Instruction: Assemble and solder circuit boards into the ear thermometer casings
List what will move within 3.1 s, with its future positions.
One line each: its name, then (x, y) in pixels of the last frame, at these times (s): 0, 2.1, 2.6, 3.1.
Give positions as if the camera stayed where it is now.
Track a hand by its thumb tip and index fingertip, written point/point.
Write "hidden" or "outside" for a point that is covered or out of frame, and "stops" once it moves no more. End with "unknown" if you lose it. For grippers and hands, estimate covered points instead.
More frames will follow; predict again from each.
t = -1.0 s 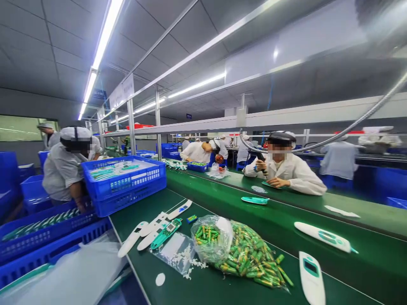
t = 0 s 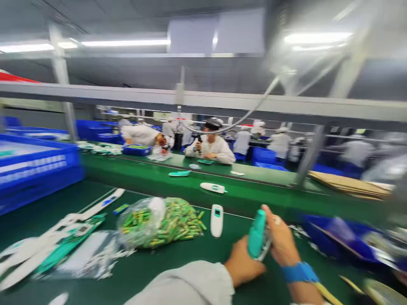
teal thermometer body with circuit board: (256, 235) (254, 283) (266, 299) (269, 297)
white thermometer front cover: (266, 246) (281, 255) stops
pointed wooden stick tool: (331, 297) (331, 297) (331, 297) outside
left hand: (274, 258)/(266, 243) (276, 278)/(264, 279) outside/(279, 298) outside/(279, 287)

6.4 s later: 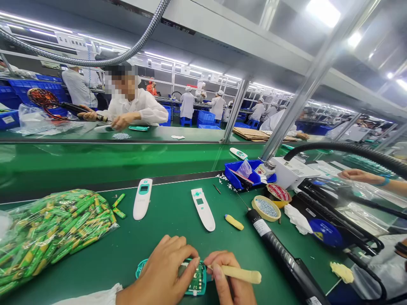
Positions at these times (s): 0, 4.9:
left hand: (198, 256)/(198, 265) outside/(196, 269)

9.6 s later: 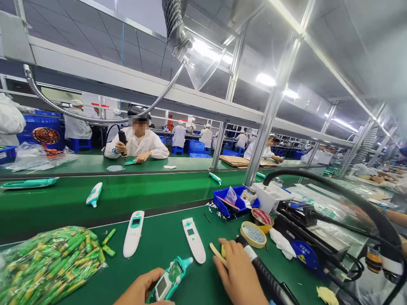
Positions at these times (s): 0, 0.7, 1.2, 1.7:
white thermometer front cover: (194, 240) hidden hidden (229, 292)
pointed wooden stick tool: (220, 257) (234, 267) stops

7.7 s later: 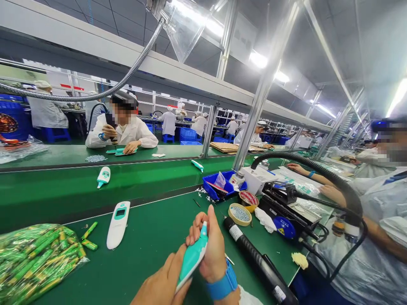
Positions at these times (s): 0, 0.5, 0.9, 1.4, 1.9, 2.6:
white thermometer front cover: (196, 263) (196, 273) (195, 266) (191, 264) stops
left hand: (185, 278)/(191, 248) (194, 280)/(196, 253) (189, 275)/(195, 250) (187, 274)/(190, 244) (186, 276)/(192, 239) (187, 271)/(188, 242)
right hand: (214, 204)/(198, 223) (211, 235)/(205, 225) (196, 245)/(195, 240) (199, 241)/(197, 231) (200, 238)/(192, 236) (195, 243)/(187, 238)

